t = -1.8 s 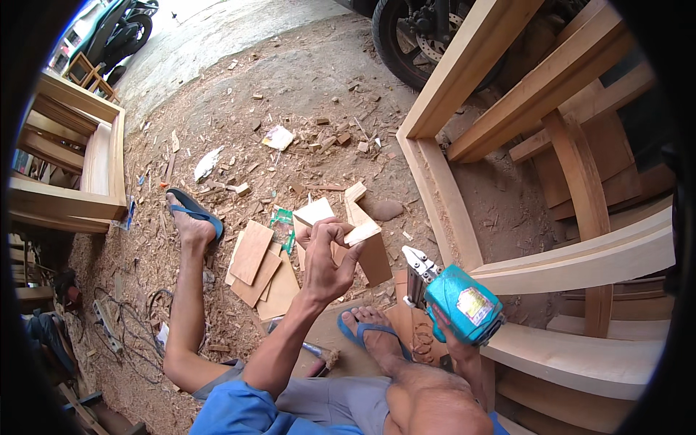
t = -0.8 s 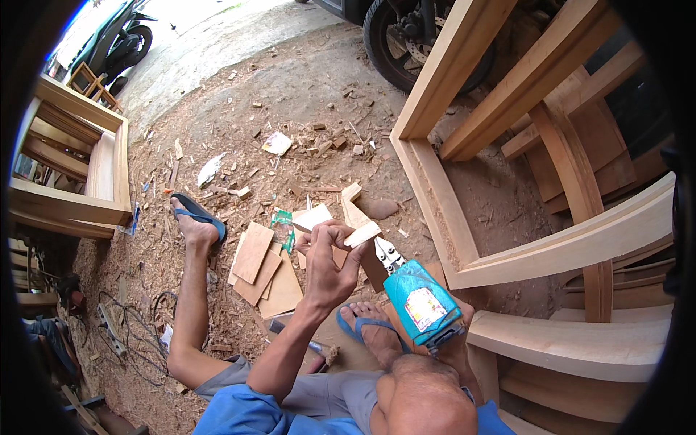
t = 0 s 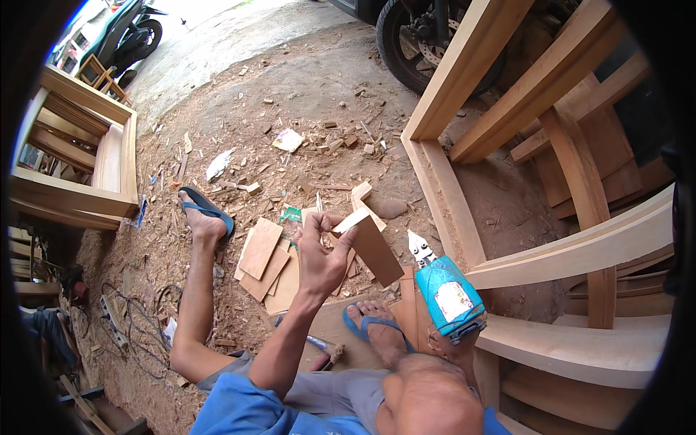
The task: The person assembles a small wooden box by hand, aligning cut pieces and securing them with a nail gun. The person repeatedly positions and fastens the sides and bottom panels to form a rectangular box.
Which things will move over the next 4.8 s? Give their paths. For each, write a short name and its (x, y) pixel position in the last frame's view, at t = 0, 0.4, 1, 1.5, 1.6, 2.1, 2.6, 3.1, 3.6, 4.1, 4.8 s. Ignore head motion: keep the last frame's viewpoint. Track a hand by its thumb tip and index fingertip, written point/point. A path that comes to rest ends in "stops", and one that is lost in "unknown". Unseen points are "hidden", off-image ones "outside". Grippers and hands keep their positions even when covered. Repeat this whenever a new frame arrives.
teal nail gun: (447, 296) (415, 260) (403, 269) (406, 301) stops
rectangular wooden board: (372, 249) (331, 237) (315, 238) (337, 236) (340, 239) (342, 236) (360, 256) (360, 255) (359, 255) (354, 255) (353, 252)
tapered wooden panel: (312, 219) (292, 222) (281, 236) (311, 241) (313, 243) (310, 238) (316, 248) (299, 243) (300, 242) (296, 240) (296, 233)
left hand: (355, 229)/(335, 224) (306, 221)/(286, 215) (301, 226)/(280, 222) (330, 235)/(309, 229) (333, 237)/(312, 231) (331, 241)/(308, 229) (294, 251)/(333, 242) (305, 247)/(309, 236) (307, 247)/(312, 238) (312, 250)/(316, 242) (318, 247)/(325, 243)
right hand: (430, 315)/(443, 309) (420, 278)/(431, 252) (401, 290)/(415, 259) (330, 260)/(331, 199) (334, 259)/(334, 203) (335, 251)/(341, 209) (344, 277)/(348, 226) (348, 272)/(354, 224) (346, 273)/(350, 226) stops

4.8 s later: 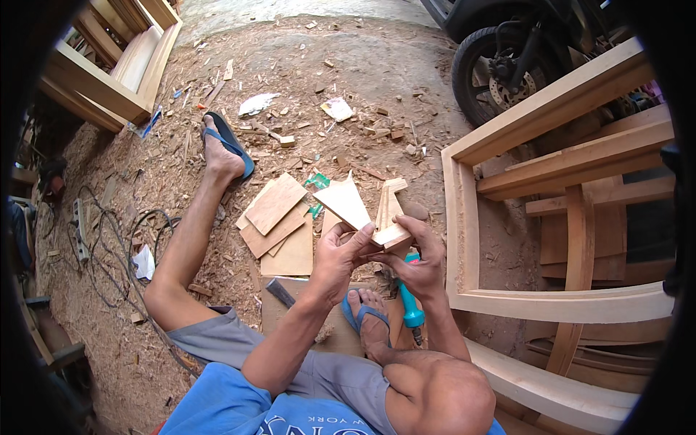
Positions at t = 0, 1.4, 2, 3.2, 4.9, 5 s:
rectangular wooden board: (396, 241) (373, 258) (350, 300) (357, 306) (287, 260) (287, 260)
tapered wooden panel: (345, 203) (362, 220) (387, 275) (395, 293) (319, 298) (320, 298)
left hand: (368, 226)/(367, 223) (369, 252)/(361, 251) (371, 294)/(366, 291) (368, 327)/(367, 289) (292, 307)/(313, 298) (293, 309)/(314, 299)
right hand: (377, 257)/(399, 219) (361, 276)/(380, 213) (394, 256)/(387, 248) (409, 281)/(406, 272) (325, 299)/(323, 287) (325, 301)/(322, 289)

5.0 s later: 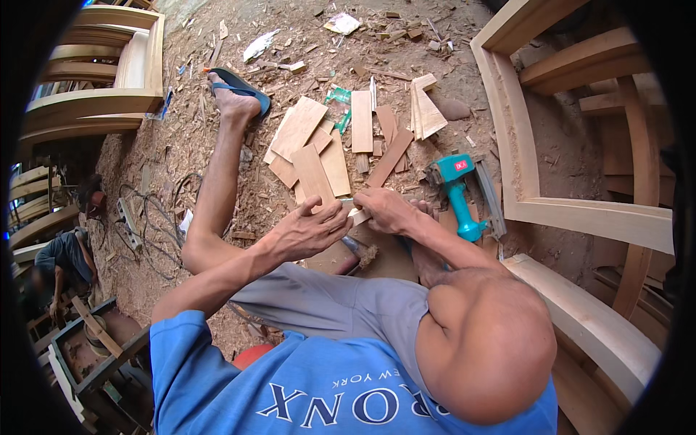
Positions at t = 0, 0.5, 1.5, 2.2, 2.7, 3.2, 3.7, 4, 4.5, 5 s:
teal nail gun: (458, 185) (458, 185) (458, 185) (449, 180) (390, 198) (368, 198) (365, 197) (363, 198) (376, 193) (455, 170)
rectangular wooden board: (312, 177) (314, 171) (319, 182) (326, 176) (326, 174) (328, 170) (326, 171) (326, 171) (326, 172) (322, 165)
tapered wooden panel: (360, 215) (352, 203) (363, 209) (362, 208) (362, 206) (362, 206) (361, 208) (361, 208) (362, 206) (359, 201)
left hand: (328, 230)/(348, 216) (329, 227)/(350, 208) (339, 213)/(340, 207) (346, 208)/(348, 205) (345, 203)/(348, 198) (346, 198)/(350, 198) (345, 199)/(350, 199) (345, 200)/(350, 200) (347, 201)/(350, 200) (340, 188)/(343, 186)
right hand: (366, 218)/(361, 204) (355, 225)/(349, 211) (390, 201)/(388, 181) (459, 229)/(465, 211) (410, 230)/(418, 210) (393, 221)/(400, 205) (398, 218)/(397, 199) (390, 219)/(399, 199) (414, 214)/(405, 195) (470, 194)/(474, 175)

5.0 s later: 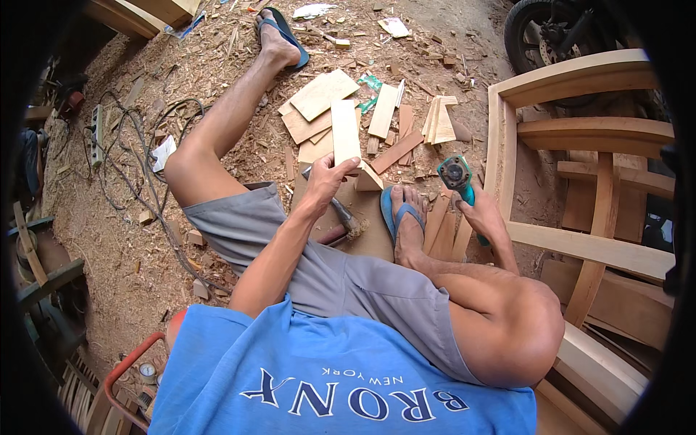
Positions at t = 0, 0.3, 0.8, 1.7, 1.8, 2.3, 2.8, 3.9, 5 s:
teal nail gun: (457, 177) (452, 187) (462, 182) (448, 190) (467, 172) (467, 172) (467, 172) (467, 172) (450, 173)
rectangular wooden board: (346, 134) (342, 135) (332, 138) (369, 115) (370, 107) (379, 106) (381, 123) (381, 153) (352, 147)
tapered wooden panel: (368, 177) (368, 178) (376, 167) (417, 132) (420, 137) (409, 141) (408, 160) (400, 108) (374, 94)
left hand: (358, 158)/(355, 160) (354, 148)/(355, 148) (333, 142)/(340, 144) (364, 98)/(372, 104) (369, 99)/(376, 105) (384, 120)/(388, 119) (382, 124)/(391, 126) (389, 128)/(387, 131) (349, 110)/(356, 114)
right hand: (462, 202)/(466, 188) (456, 209)/(463, 196) (459, 203)/(467, 188) (456, 185)/(464, 173) (455, 161)/(463, 145) (405, 148)/(407, 118) (405, 147)/(402, 125) (401, 147)/(403, 123) (445, 203)/(455, 193)

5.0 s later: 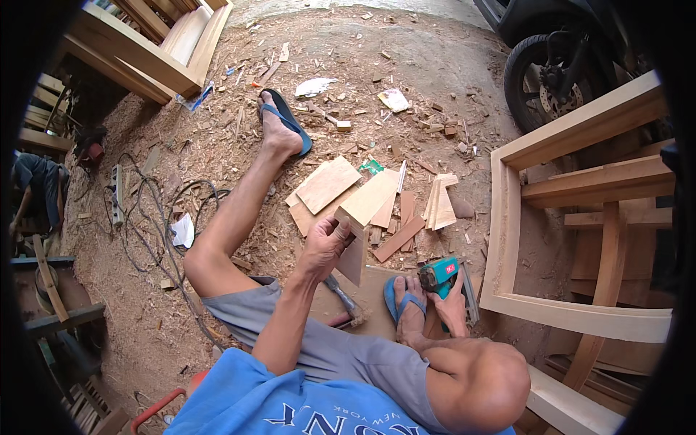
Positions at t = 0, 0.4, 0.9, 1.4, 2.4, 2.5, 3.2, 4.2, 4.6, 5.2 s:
teal nail gun: (440, 275) (479, 281) (460, 257) (459, 262) (442, 273) (438, 271) (442, 278) stops
rectangular wooden board: (350, 252) (344, 253) (349, 258) (357, 260) (351, 183) (347, 181) (355, 177) (408, 225) (408, 238) (393, 253)
tapered wooden panel: (370, 197) (374, 206) (393, 217) (400, 221) (329, 246) (324, 245) (342, 239) (402, 276) (408, 279) (415, 279)
tapered wooden panel: (443, 208) (443, 208) (443, 208) (443, 208) (443, 208) (443, 208) (443, 208) (448, 216) (452, 207) (429, 221)
left hand: (345, 219)/(354, 216) (352, 228)/(357, 219) (365, 245)/(370, 226) (373, 249)/(378, 234) (306, 202)/(326, 200) (300, 200)/(317, 199) (309, 192)/(329, 173) (382, 263)/(387, 221) (390, 273)/(390, 240) (404, 243)/(389, 208)
right hand: (439, 295)/(451, 282) (461, 302)/(471, 289) (454, 292)/(460, 282) (455, 298)/(456, 268) (450, 291)/(461, 264) (444, 291)/(456, 264) (449, 232)/(462, 226) (431, 210)/(442, 193) (434, 220)/(453, 193) (419, 235)/(428, 211)

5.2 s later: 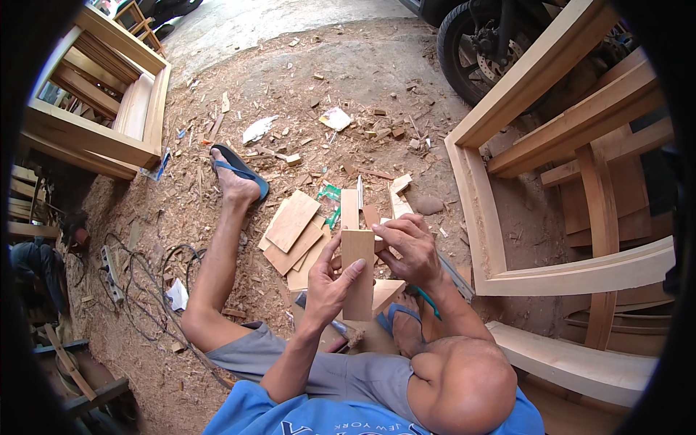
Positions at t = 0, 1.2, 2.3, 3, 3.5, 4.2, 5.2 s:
teal nail gun: (424, 297) (424, 297) (424, 297) (424, 297) (424, 297) (426, 270) (411, 276)
rectangular wooden board: (358, 274) (364, 273) (371, 264) (366, 265) (355, 283) (335, 273) (340, 275)
tapered wooden panel: (386, 293) (373, 298) hidden hidden (367, 304) hidden hidden
tapered wooden panel: (381, 235) (383, 224) (379, 224) (379, 217) (376, 238) (342, 225) (338, 215)
left hand: (363, 262)/(344, 231) (368, 263)/(354, 234) (377, 270)/(367, 237) (377, 269)/(366, 238) (362, 255)/(360, 241) (339, 244)/(336, 232) (348, 249)/(338, 232)
right hand: (378, 249)/(376, 226) (389, 254)/(379, 233) (390, 255)/(386, 227) (386, 257)/(385, 228) (385, 247)/(394, 202) (426, 287)/(437, 264) (408, 309)/(411, 295)

